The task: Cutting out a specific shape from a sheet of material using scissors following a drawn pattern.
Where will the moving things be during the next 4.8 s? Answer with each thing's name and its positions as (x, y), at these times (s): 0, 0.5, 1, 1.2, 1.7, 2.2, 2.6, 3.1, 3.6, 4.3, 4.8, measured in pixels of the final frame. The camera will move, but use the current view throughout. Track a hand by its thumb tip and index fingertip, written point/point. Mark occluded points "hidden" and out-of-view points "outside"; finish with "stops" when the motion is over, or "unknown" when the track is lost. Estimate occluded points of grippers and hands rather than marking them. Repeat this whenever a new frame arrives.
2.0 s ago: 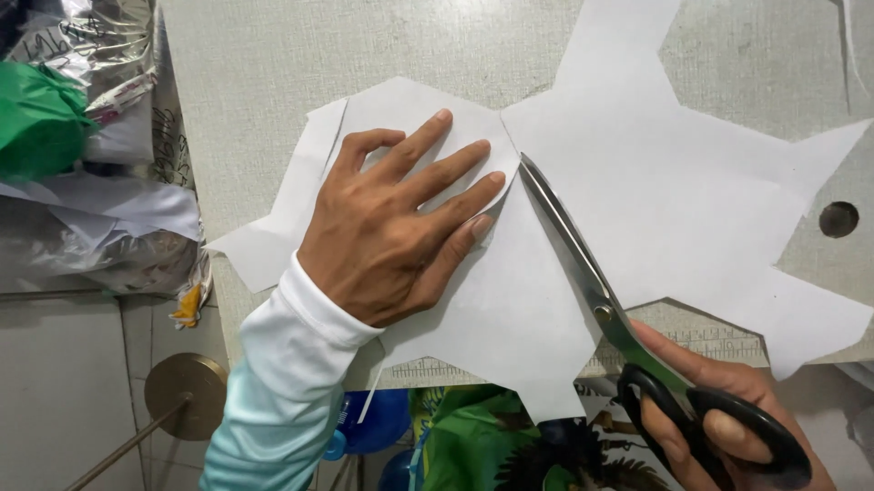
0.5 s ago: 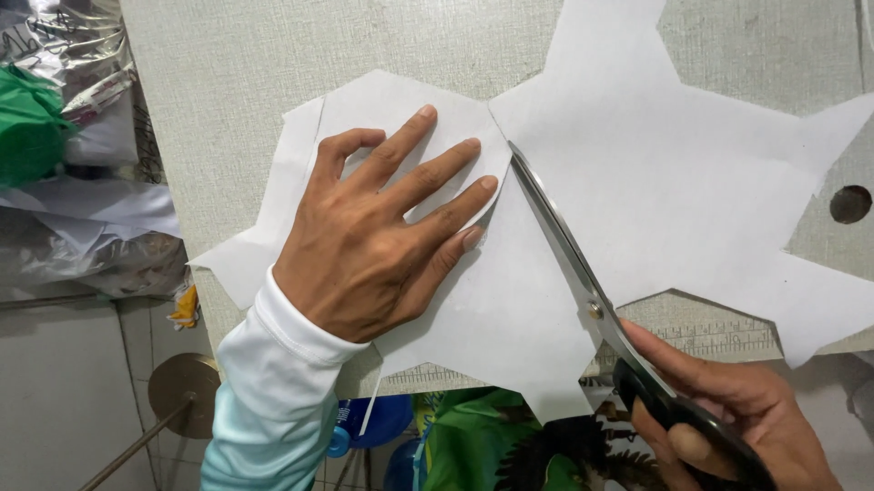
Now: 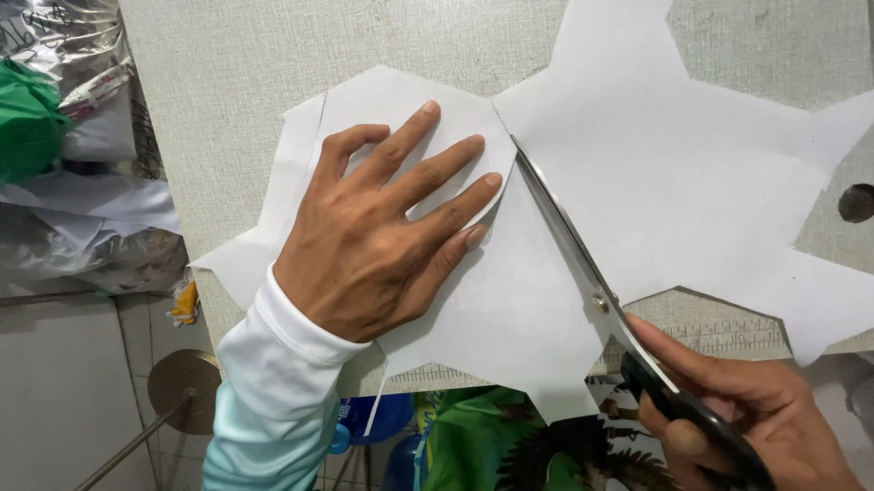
black-handled scissors: (615, 321) (619, 313) (620, 308) (620, 303) (623, 301) (617, 296) (610, 290) (601, 285) (747, 298) (723, 325) outside
white angular cutout piece: (406, 161) (406, 161) (406, 161) (406, 161) (406, 161) (406, 161) (406, 161) (406, 161) (411, 152) (749, 155) (779, 358)
left hand: (479, 224)/(493, 187) (481, 227)/(492, 188) (479, 232)/(490, 188) (477, 238)/(492, 192) (481, 238)/(491, 189) (481, 238)/(491, 191) (480, 237)/(490, 191) (479, 242)/(491, 196) (443, 219)/(477, 188) (634, 304)/(666, 371) outside
right hand: (658, 421)/(639, 328) (656, 403)/(641, 311) (656, 400)/(638, 304) (656, 396)/(635, 297) (659, 400)/(645, 307) (654, 391)/(637, 293) (638, 384)/(626, 291) (638, 382)/(610, 280) (753, 415)/(763, 293) (717, 431)/(732, 326) (835, 484)/(860, 261)

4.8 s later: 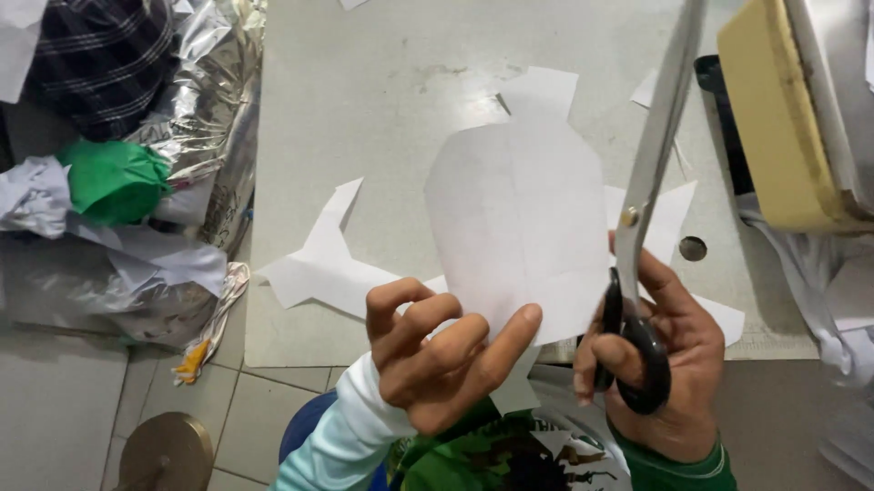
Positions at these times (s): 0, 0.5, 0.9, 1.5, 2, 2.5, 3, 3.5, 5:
black-handled scissors: (628, 239) (705, 228) (717, 246) (729, 205) (705, 211) (685, 206) (672, 205) (684, 206) (618, 362)
large jagged white sheet: (526, 307) (491, 264) (505, 193) (456, 134) stops
white angular cutout piece: (519, 229) (603, 237) (614, 252) (621, 193) (572, 143) (546, 123) (515, 119) (529, 130) (557, 113)
left hand: (494, 324)/(527, 312) (501, 308)/(470, 249) (454, 214)/(495, 175) (555, 213)/(576, 144) (528, 159)/(530, 130) (500, 147)/(485, 137) (484, 137)/(475, 108) (522, 166)/(518, 147) (556, 190)/(540, 127)
right hand: (594, 341)/(620, 240) (641, 314)/(682, 232) (656, 329)/(695, 252) (646, 290)/(706, 200) (649, 284)/(711, 209) (646, 279)/(694, 210) (637, 279)/(683, 207) (647, 275)/(693, 208) (636, 384)/(613, 403)

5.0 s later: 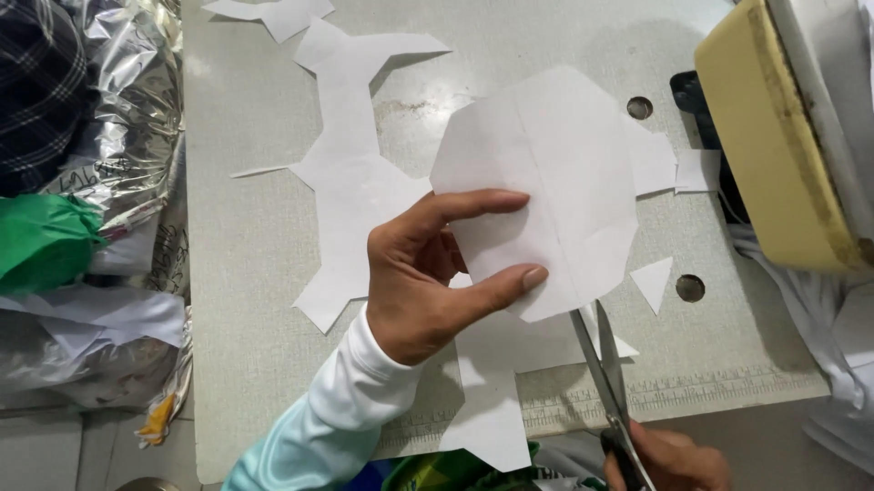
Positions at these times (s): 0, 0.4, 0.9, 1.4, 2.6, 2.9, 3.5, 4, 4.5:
white angular cutout piece: (533, 191) (537, 197) (546, 204) (555, 210) stops
left hand: (539, 275)/(513, 202) (544, 290)/(518, 211) (551, 304)/(525, 227) (553, 309)/(532, 233) (559, 314)/(535, 240) (560, 317)/(538, 243) (559, 316)/(537, 241) (559, 312)/(535, 237) (559, 312)/(538, 234)
right hand: (636, 433)/(613, 457) (636, 411)/(624, 456) (634, 428)/(628, 463) (638, 444)/(616, 449) (639, 445)/(621, 458) (637, 446)/(628, 460) (634, 426)/(642, 482) (629, 449)/(625, 434) (632, 427)/(644, 478)

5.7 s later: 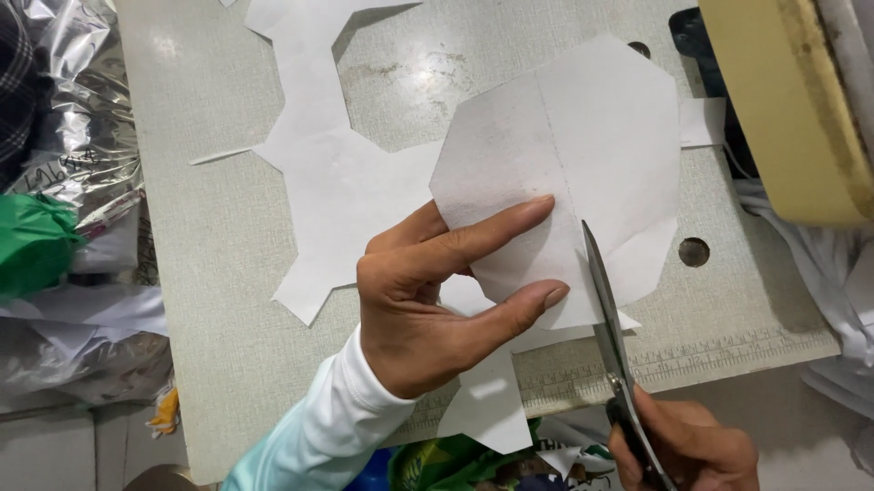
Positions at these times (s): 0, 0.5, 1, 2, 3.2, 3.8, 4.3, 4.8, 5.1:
black-handled scissors: (619, 376) (616, 376) (615, 378) (618, 369) (620, 372) (630, 382) (618, 390) stops
white angular cutout piece: (554, 181) (557, 180) (560, 180) (573, 202) (575, 217) (596, 230) (565, 272) (568, 276) (572, 275)
left hand: (561, 290)/(533, 208) (562, 291)/(535, 209) (563, 292)/(536, 210) (574, 310)/(550, 231) (576, 331)/(551, 246) (538, 296)/(503, 173) (536, 263)/(497, 182) (542, 270)/(505, 185) (545, 270)/(507, 184)
right hand: (631, 424)/(633, 416) (619, 450)/(627, 385) (605, 483)/(626, 387) (638, 484)/(633, 381) outside/(630, 387) (666, 484)/(641, 386) (648, 483)/(628, 396) (651, 483)/(626, 390) (641, 486)/(629, 388)

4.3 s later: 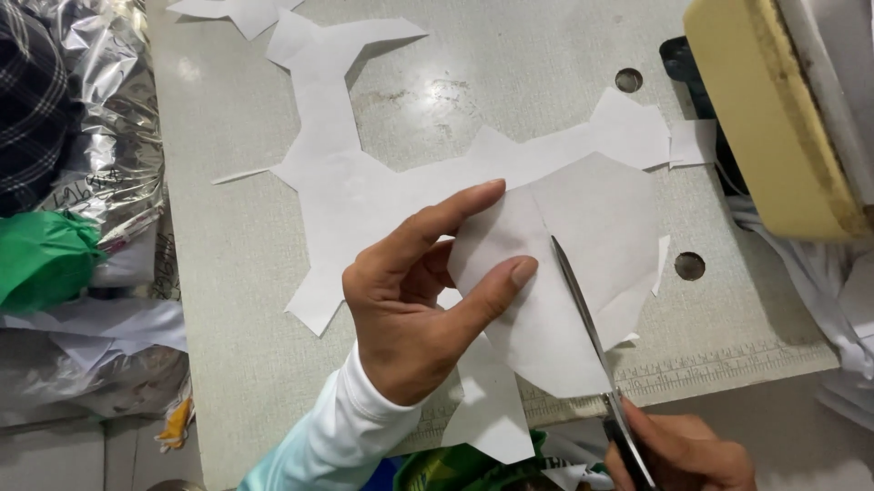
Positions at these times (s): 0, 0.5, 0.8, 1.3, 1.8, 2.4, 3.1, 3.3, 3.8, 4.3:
black-handled scissors: (612, 393) (613, 396) (615, 395) (613, 397) (616, 397) (619, 393) (619, 392) (621, 376) (678, 237) (643, 227)
white angular cutout piece: (553, 276) (556, 280) (560, 279) (552, 283) (554, 291) (563, 304) (558, 317) (525, 293) (422, 271) (449, 277)
left hand: (527, 268)/(491, 194) (533, 275)/(498, 197) (536, 274)/(500, 196) (538, 279)/(502, 201) (545, 286)/(508, 207) (552, 294)/(520, 217) (558, 299)/(530, 220) (525, 264)/(493, 187) (405, 215)/(426, 145) (432, 212)/(514, 150)
right hand: (643, 484)/(623, 399) (646, 484)/(622, 395) (637, 488)/(625, 392) (651, 490)/(622, 400) outside/(623, 396) outside/(630, 395) outside/(625, 388) outside/(639, 388) (701, 327)/(692, 244) (577, 279)/(575, 202)

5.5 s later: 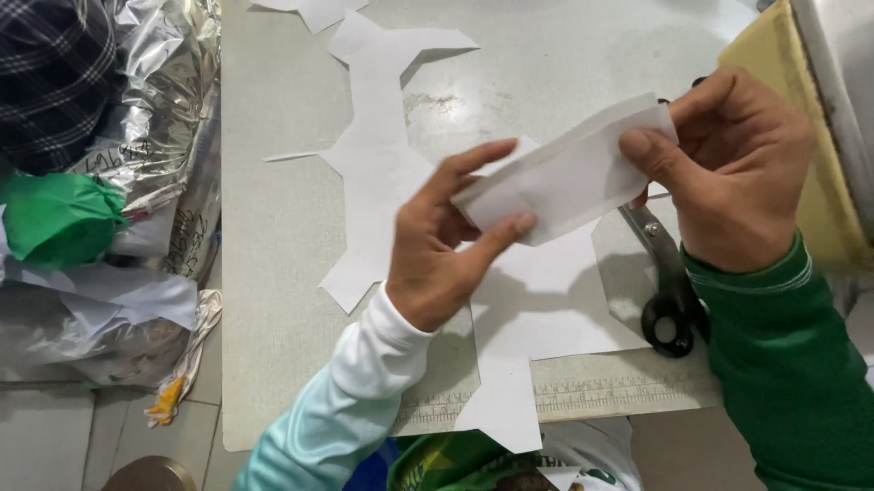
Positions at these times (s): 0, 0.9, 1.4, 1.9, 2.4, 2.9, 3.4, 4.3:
white angular cutout piece: (563, 175) (563, 176) (556, 179) (552, 178) (548, 182) (551, 182) (545, 187) (711, 230)
white angular cutout piece: (574, 161) (565, 174) (557, 178) (551, 177) (548, 181) (553, 179) (545, 186) (657, 220)
left hand: (535, 229)/(511, 150) (488, 192)/(464, 152) (474, 183)/(459, 143) (473, 183)/(459, 144) (472, 185)/(457, 147) (474, 189)/(458, 151) (472, 189)/(459, 156) (642, 156)/(606, 133)
right hand: (616, 139)/(663, 129) (625, 146)/(653, 106) (619, 155)/(649, 123) (610, 157)/(638, 122) (612, 160)/(637, 123) (614, 155)/(638, 124) (619, 150)/(643, 125) (785, 280)/(823, 258)

